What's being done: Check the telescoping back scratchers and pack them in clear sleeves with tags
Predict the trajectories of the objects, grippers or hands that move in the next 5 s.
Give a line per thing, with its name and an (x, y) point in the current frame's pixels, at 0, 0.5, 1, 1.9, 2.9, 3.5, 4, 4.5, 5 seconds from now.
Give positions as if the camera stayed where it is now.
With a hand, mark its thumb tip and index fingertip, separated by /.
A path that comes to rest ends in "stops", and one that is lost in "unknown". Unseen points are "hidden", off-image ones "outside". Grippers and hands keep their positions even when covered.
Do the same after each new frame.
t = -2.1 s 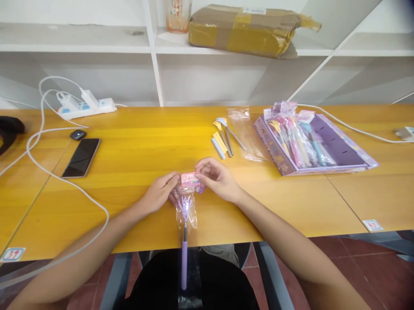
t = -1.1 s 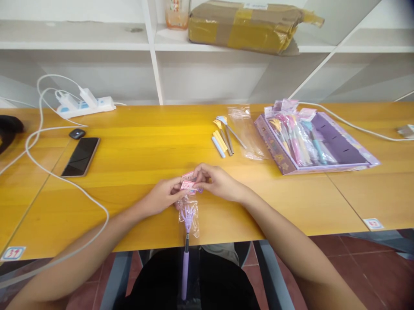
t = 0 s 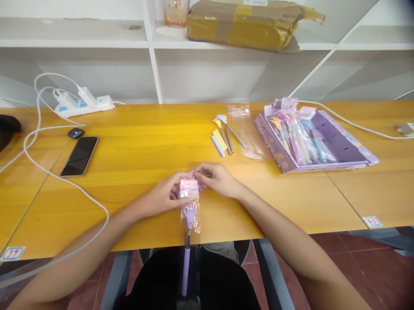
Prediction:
purple back scratcher in clear sleeve: (188, 241) (188, 241) (188, 240) (193, 216) hidden hidden hidden hidden hidden
pink paper tag: (189, 188) (188, 189) (188, 188) (175, 167) hidden hidden hidden hidden hidden
blue scratcher claw with telescoping metal shaft: (230, 128) (230, 128) (230, 128) (230, 128) (230, 128) (230, 128) (231, 125) (251, 105) (203, 145)
left hand: (192, 202)/(193, 182) (192, 200)/(192, 187) (192, 197)/(188, 185) (176, 172)/(166, 172) (167, 164)/(172, 162) (173, 168)/(175, 170) stops
right hand: (193, 175)/(194, 178) (194, 174)/(195, 177) (189, 189)/(193, 182) (189, 205)/(189, 200) unknown

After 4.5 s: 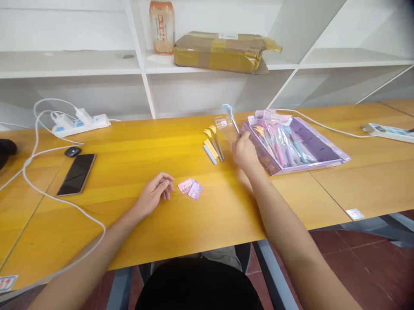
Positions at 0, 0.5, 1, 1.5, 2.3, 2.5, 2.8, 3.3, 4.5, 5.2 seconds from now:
blue scratcher claw with telescoping metal shaft: (233, 120) (195, 157) (180, 179) (202, 156) (207, 160) (205, 161) (204, 161) (202, 159) (191, 170) (190, 171)
light blue handle grip: (210, 154) (207, 152) (188, 181) (169, 180) (172, 187) (172, 188) (171, 188) (168, 184) (169, 188) (169, 189)
left hand: (170, 180)/(172, 182) (170, 180)/(173, 183) (174, 183)/(176, 187) (172, 179)/(176, 183) (178, 187)/(174, 196) (178, 187)/(179, 193) (178, 188)/(183, 186) (173, 184)/(177, 176) (176, 187)/(178, 183) (177, 189)/(178, 184)
right hand: (236, 142)/(237, 139) (209, 159)/(214, 159) (182, 186)/(189, 189) (193, 162)/(188, 176) (195, 160)/(193, 169) (191, 164)/(191, 171) (191, 165)/(190, 171) (208, 148)/(198, 161) (206, 151)/(198, 167) (199, 160)/(189, 174)

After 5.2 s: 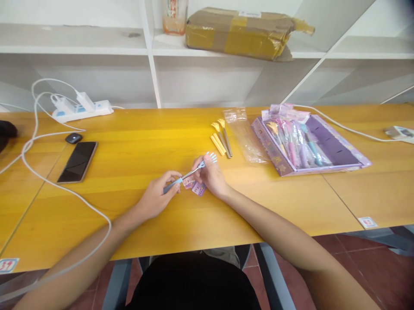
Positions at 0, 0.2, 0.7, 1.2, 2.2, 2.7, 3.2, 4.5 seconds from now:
blue scratcher claw with telescoping metal shaft: (199, 167) (198, 168) (196, 169) (195, 164) (196, 198) (206, 195) (215, 194) (199, 217)
light blue handle grip: (173, 184) (172, 185) (173, 187) (175, 183) (166, 205) (126, 204) (109, 205) (169, 221)
left hand: (181, 183)/(182, 179) (180, 184)/(181, 180) (181, 184)/(181, 187) (181, 180)/(182, 178) (186, 205)/(186, 199) (146, 199)/(146, 200) (127, 199)/(129, 198) (186, 220)/(188, 212)
right hand: (206, 154)/(194, 169) (205, 156)/(192, 170) (200, 158)/(189, 175) (216, 146)/(196, 143) (206, 198)/(202, 196) (263, 193)/(249, 190) (293, 193)/(290, 187) (210, 220)/(202, 215)

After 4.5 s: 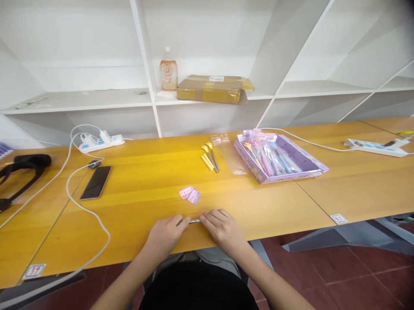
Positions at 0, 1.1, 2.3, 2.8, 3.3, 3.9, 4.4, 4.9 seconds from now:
blue scratcher claw with telescoping metal shaft: (196, 221) (203, 212) (203, 215) (191, 228) (192, 225) (197, 210) (205, 211) (205, 214)
light blue handle grip: (171, 226) (117, 227) (133, 232) (162, 231) (162, 232) (136, 218) (121, 222) (121, 230)
left hand: (185, 225)/(187, 219) (139, 229)/(137, 225) (147, 226)/(144, 236) (186, 223)/(179, 229) (186, 229)/(181, 231) (153, 216)/(151, 220) (138, 219)/(135, 225) (140, 225)/(135, 233)
right hand: (204, 222)/(197, 218) (273, 200)/(260, 196) (261, 204)/(256, 201) (195, 228)/(193, 229) (197, 223)/(195, 224) (239, 206)/(235, 203) (267, 203)/(264, 201) (265, 205)/(261, 201)

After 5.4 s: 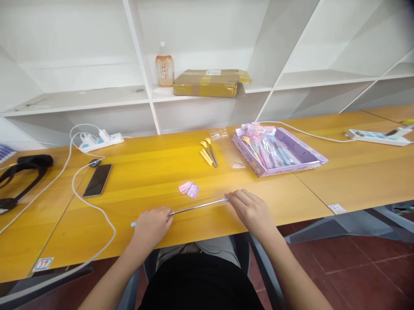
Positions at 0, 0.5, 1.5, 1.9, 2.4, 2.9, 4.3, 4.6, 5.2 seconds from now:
blue scratcher claw with telescoping metal shaft: (200, 206) (193, 221) (185, 162) (180, 161) (183, 164) (180, 165) (186, 168) (184, 171) (182, 176)
light blue handle grip: (149, 220) (165, 229) (170, 179) (167, 178) (169, 180) (170, 184) (202, 187) (203, 187) (200, 182)
clear plastic sleeve: (228, 149) (228, 149) (228, 149) (225, 146) (227, 145) (172, 155) hidden (141, 174) (134, 168)
left hand: (168, 215)/(166, 220) (184, 221)/(182, 224) (177, 179)/(175, 185) (168, 176)/(172, 179) (172, 179)/(174, 180) (179, 184)/(180, 182) unknown
right hand: (229, 200)/(223, 198) (199, 219)/(196, 219) (210, 152)/(208, 148) (227, 156)/(232, 153) (234, 151)/(234, 148) (193, 175)/(185, 171) (191, 171)/(190, 178) (190, 173)/(191, 184) (189, 177)/(188, 186)

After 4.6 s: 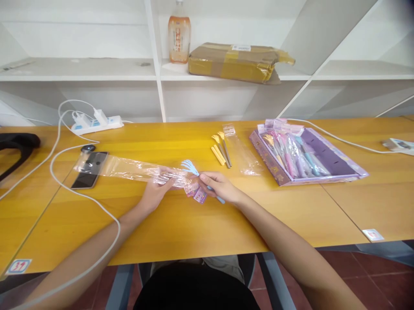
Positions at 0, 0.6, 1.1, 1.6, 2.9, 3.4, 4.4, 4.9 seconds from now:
blue scratcher claw with telescoping metal shaft: (193, 171) (190, 176) (186, 179) (184, 180) (184, 181) (162, 165) (153, 169) (149, 161)
light blue handle grip: (215, 194) (212, 186) (211, 185) (209, 186) (208, 187) (191, 173) (184, 181) (177, 184)
clear plastic sleeve: (139, 171) (131, 164) (134, 164) (130, 162) (135, 159) (121, 161) (149, 166) (155, 163)
left hand: (175, 177)/(170, 173) (166, 169)/(161, 169) (174, 175)/(171, 174) (169, 171)/(163, 169) (177, 178)/(175, 177) (152, 160)/(150, 163) (171, 173)/(170, 176) (185, 188)/(184, 187)
right hand: (201, 175)/(200, 188) (198, 179)/(195, 188) (196, 183)/(196, 193) (196, 182)/(198, 190) (195, 184)/(200, 193) (204, 179)/(197, 174) (196, 190)/(191, 182) (188, 197)/(186, 187)

